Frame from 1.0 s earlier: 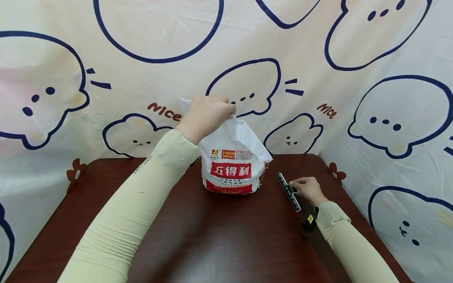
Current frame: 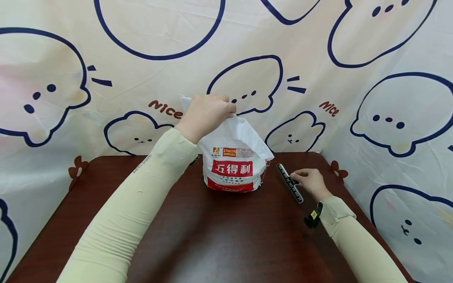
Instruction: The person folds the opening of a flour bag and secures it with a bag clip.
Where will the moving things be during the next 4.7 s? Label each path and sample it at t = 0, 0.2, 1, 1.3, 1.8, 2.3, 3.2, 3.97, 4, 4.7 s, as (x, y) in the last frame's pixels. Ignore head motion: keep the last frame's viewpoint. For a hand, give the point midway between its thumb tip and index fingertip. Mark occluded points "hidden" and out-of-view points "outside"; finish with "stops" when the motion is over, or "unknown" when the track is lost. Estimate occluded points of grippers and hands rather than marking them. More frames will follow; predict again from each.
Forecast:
black and white bag clip: (291, 183) (291, 181) (291, 173) (292, 171) (292, 166) (293, 162) (291, 155) (289, 153) (288, 153) (285, 151)
right hand: (287, 174) (288, 173) (289, 166) (289, 162) (290, 158) (290, 154) (291, 149) (288, 149) stops

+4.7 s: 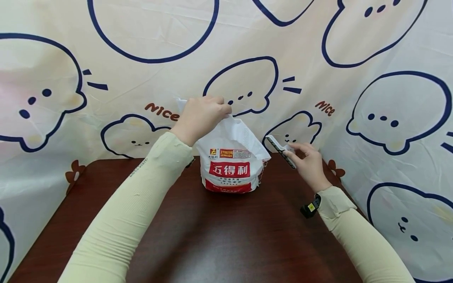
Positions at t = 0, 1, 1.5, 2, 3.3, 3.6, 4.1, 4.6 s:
black and white bag clip: (282, 151) (277, 149) (276, 150) (274, 150) (271, 148) (269, 148) (268, 147) (266, 147)
right hand: (281, 148) (277, 147) (276, 147) (275, 148) (271, 144) (269, 143) stops

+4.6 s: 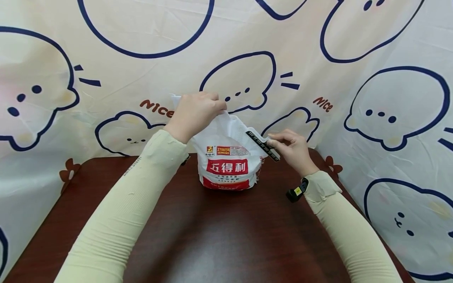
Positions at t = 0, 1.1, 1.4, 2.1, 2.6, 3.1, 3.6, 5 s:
black and white bag clip: (263, 144) (260, 144) (259, 144) (258, 144) (256, 144) stops
right hand: (264, 139) (261, 139) (261, 140) (259, 138) (257, 138) (254, 138) stops

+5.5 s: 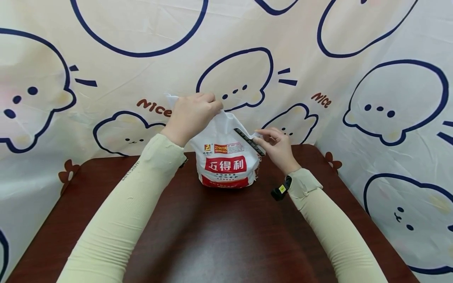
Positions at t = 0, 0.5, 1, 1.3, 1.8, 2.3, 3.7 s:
left hand: (215, 111) (216, 112) (215, 111) (214, 111) (209, 111) (198, 108) (172, 128)
right hand: (252, 136) (251, 136) (252, 137) (252, 137) (252, 138) (251, 138) (260, 140)

